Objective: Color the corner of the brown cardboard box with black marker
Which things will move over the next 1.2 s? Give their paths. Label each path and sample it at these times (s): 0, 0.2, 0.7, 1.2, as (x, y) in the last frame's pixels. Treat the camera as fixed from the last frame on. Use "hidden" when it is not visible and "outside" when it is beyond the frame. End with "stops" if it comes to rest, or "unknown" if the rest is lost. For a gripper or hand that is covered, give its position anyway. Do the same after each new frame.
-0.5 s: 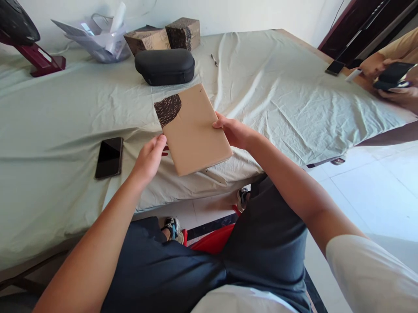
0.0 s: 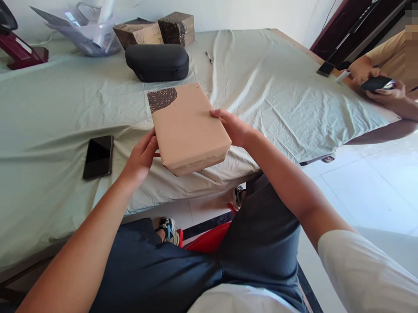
brown cardboard box with black-colored corner: (189, 130) (189, 132) (188, 135) (186, 138)

